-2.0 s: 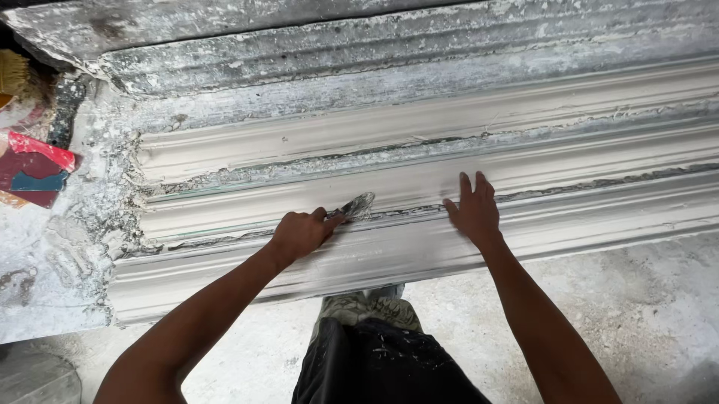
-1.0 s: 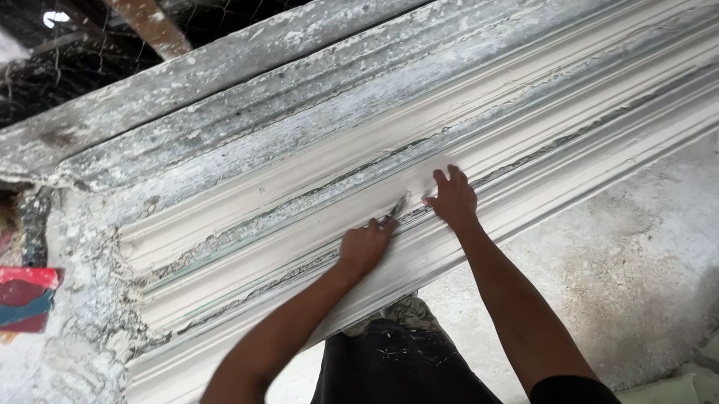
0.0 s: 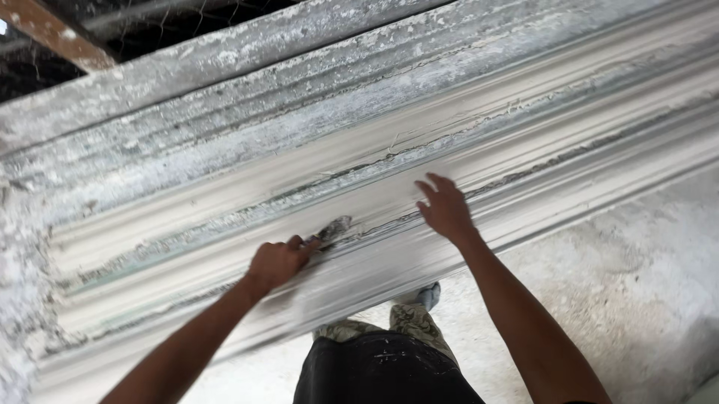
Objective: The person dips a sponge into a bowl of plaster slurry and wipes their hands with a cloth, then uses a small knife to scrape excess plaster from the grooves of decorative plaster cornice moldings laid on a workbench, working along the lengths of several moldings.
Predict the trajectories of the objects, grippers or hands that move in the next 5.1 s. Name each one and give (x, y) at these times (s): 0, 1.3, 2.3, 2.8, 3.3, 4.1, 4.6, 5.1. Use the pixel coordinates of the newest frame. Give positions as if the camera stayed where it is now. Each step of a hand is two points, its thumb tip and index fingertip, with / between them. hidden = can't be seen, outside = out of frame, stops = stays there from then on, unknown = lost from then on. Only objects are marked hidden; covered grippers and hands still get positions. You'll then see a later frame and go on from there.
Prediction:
small putty knife with purple handle: (326, 235) (350, 227) (401, 210) (421, 202) (424, 200) (434, 198) (465, 187) (491, 176)
left hand: (314, 255)/(324, 236) (337, 249)/(346, 233) (381, 235)/(395, 217) (404, 225)/(415, 211) (408, 222)/(416, 206) (420, 222)/(426, 206) (447, 212)/(456, 197) (470, 201)/(483, 185)
right hand: (416, 202)/(416, 178) (434, 194)/(445, 161) (438, 193)/(444, 162) (460, 185)/(461, 158) (518, 167)/(519, 140) (524, 163)/(523, 140) stops

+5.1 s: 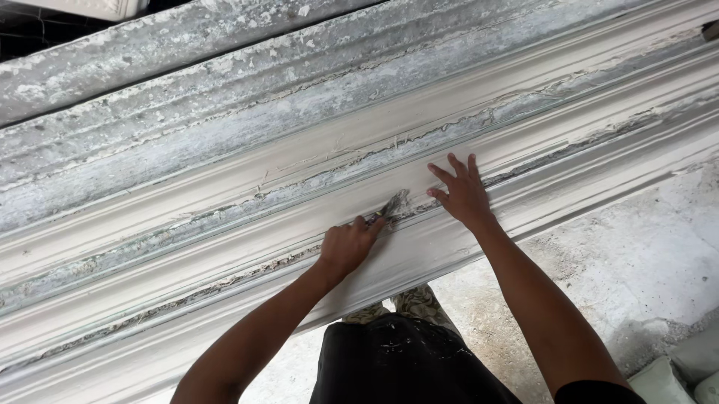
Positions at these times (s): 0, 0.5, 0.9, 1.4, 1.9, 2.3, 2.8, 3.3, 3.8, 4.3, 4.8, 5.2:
small putty knife with purple handle: (388, 209) (413, 199) (413, 195) (402, 200) (429, 196) (468, 179) (516, 161) (539, 152) (542, 154) (549, 157) (556, 154) (567, 146)
left hand: (365, 234)/(380, 217) (393, 221)/(407, 206) (391, 220)/(403, 204) (397, 218)/(404, 202) (414, 216)/(432, 199) (450, 206)/(464, 187) (503, 183)/(511, 168) (522, 176)/(533, 159) (526, 175)/(536, 161) (536, 181)/(548, 162) (545, 179)/(554, 162) (553, 172)/(557, 157)
right hand: (427, 192)/(429, 164) (464, 185)/(469, 154) (485, 178)/(490, 153) (526, 155)/(543, 118) (522, 160)/(540, 124) (529, 159)/(541, 124) (566, 153)/(548, 122) (607, 136)/(606, 116) (626, 120)/(627, 83) (632, 127)/(622, 92) stops

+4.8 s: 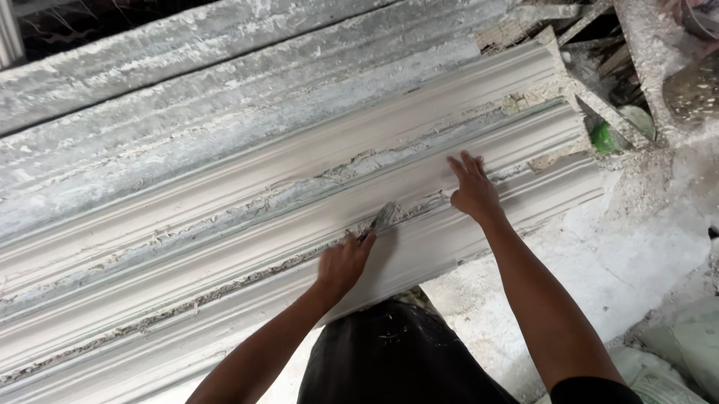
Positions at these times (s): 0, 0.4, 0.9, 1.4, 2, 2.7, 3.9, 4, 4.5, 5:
small putty knife with purple handle: (375, 224) (382, 218) (374, 218) (393, 208) (405, 202) (410, 199) (408, 201) (408, 203) (407, 204) (435, 192)
left hand: (362, 252)/(373, 233) (366, 247)/(372, 230) (367, 243)/(373, 227) (380, 232)/(385, 219) (399, 224)/(405, 210) (400, 220)/(409, 206) (400, 226)/(407, 211) (400, 227)/(406, 212) (403, 221)/(413, 208) (427, 210)/(438, 197)
right hand: (462, 194)/(449, 157) (460, 192)/(448, 157) (457, 190)/(443, 157) (477, 182)/(469, 155) (514, 165)/(508, 140) (515, 162)/(507, 146) (517, 169)/(504, 150) (517, 171)/(505, 151) (516, 171)/(505, 149) (549, 153)/(549, 130)

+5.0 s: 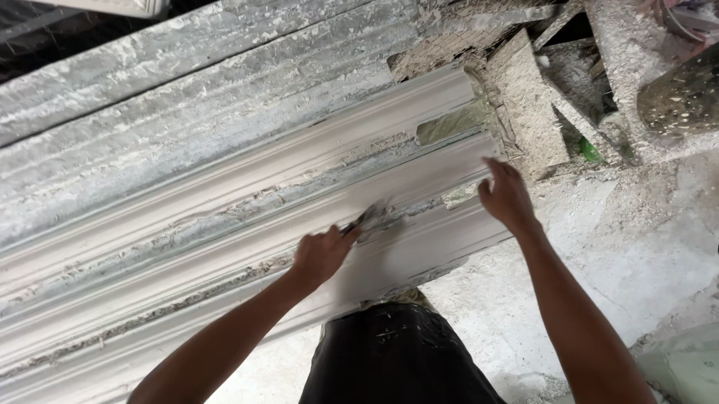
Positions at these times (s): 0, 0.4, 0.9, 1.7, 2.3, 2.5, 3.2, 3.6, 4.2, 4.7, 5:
small putty knife with purple handle: (358, 221) (371, 217) (402, 202) (453, 185) (456, 134) (413, 136) (186, 325) outside outside outside outside
left hand: (350, 241)/(363, 227) (365, 234)/(377, 219) (399, 220)/(410, 203) (449, 203)/(455, 190) (448, 157)/(447, 128) (411, 156)/(399, 136) (194, 344)/(194, 329) outside outside outside outside
right hand: (482, 180)/(483, 156) (488, 173)/(496, 151) (493, 173)/(496, 149) (498, 180)/(492, 154) (528, 162)/(527, 148) (506, 139)/(507, 126) (270, 230)/(271, 225) (193, 396)/(194, 390) outside outside outside

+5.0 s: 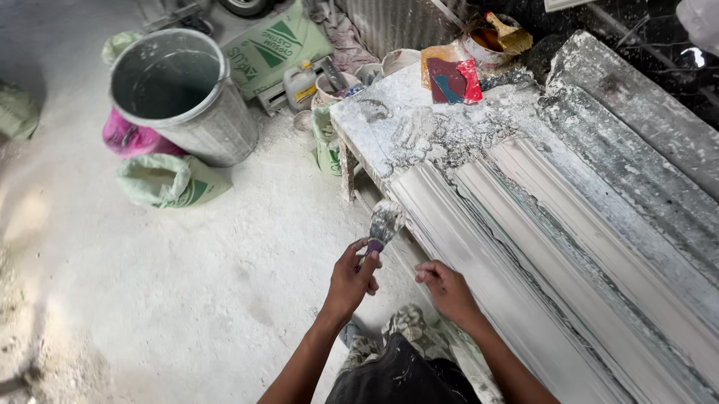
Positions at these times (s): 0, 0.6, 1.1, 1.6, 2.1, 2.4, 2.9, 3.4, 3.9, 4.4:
small putty knife with purple handle: (379, 235) (384, 136) (383, 125) (381, 117) (399, 142) (391, 117) (391, 128) (373, 114) (343, 128) (389, 89)
left hand: (376, 254)/(372, 242) (382, 156)/(381, 146) (370, 143)/(374, 128) (378, 128)/(383, 111) (389, 152)/(398, 138) (376, 122)/(379, 96) (386, 137)/(392, 123) (369, 124)/(371, 131) (339, 131)/(335, 131) (386, 90)/(381, 92)
right hand: (424, 275)/(419, 270) (411, 182)/(403, 181) (389, 130)/(381, 138) (383, 115)/(378, 134) (402, 149)/(398, 165) (391, 135)/(397, 118) (390, 149)/(398, 137) (357, 144)/(371, 129) (382, 146)/(386, 144) (387, 153)/(391, 154)

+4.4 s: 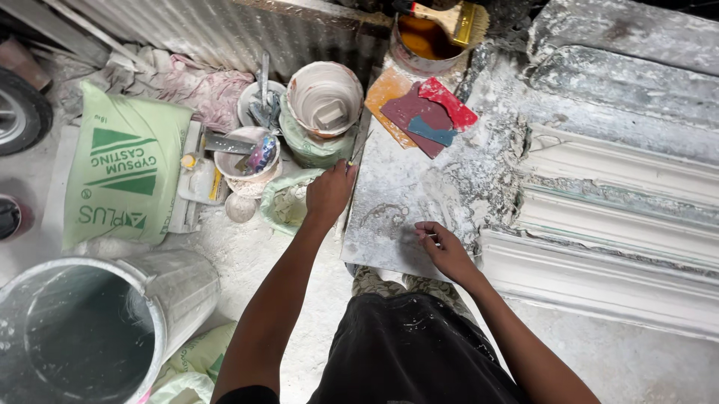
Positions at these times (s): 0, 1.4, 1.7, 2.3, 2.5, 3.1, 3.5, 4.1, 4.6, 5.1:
small putty knife with purple handle: (353, 160) (580, 168) (590, 160) (569, 151) (538, 143) (553, 143) (553, 133) (550, 149) (610, 159) (634, 165)
left hand: (355, 168)/(344, 167) (580, 175)/(568, 157) (577, 167)/(576, 153) (548, 156)/(546, 151) (526, 154)/(525, 149) (537, 146)/(539, 135) (568, 140)/(554, 145) (521, 146)/(538, 142) (586, 152)/(596, 149) (617, 152)/(618, 154)
right hand: (421, 236)/(417, 226) (591, 188)/(585, 168) (608, 174)/(593, 159) (586, 158)/(568, 147) (567, 152)/(549, 140) (572, 153)/(556, 139) (584, 202)/(583, 168) (666, 234)/(684, 218) stops

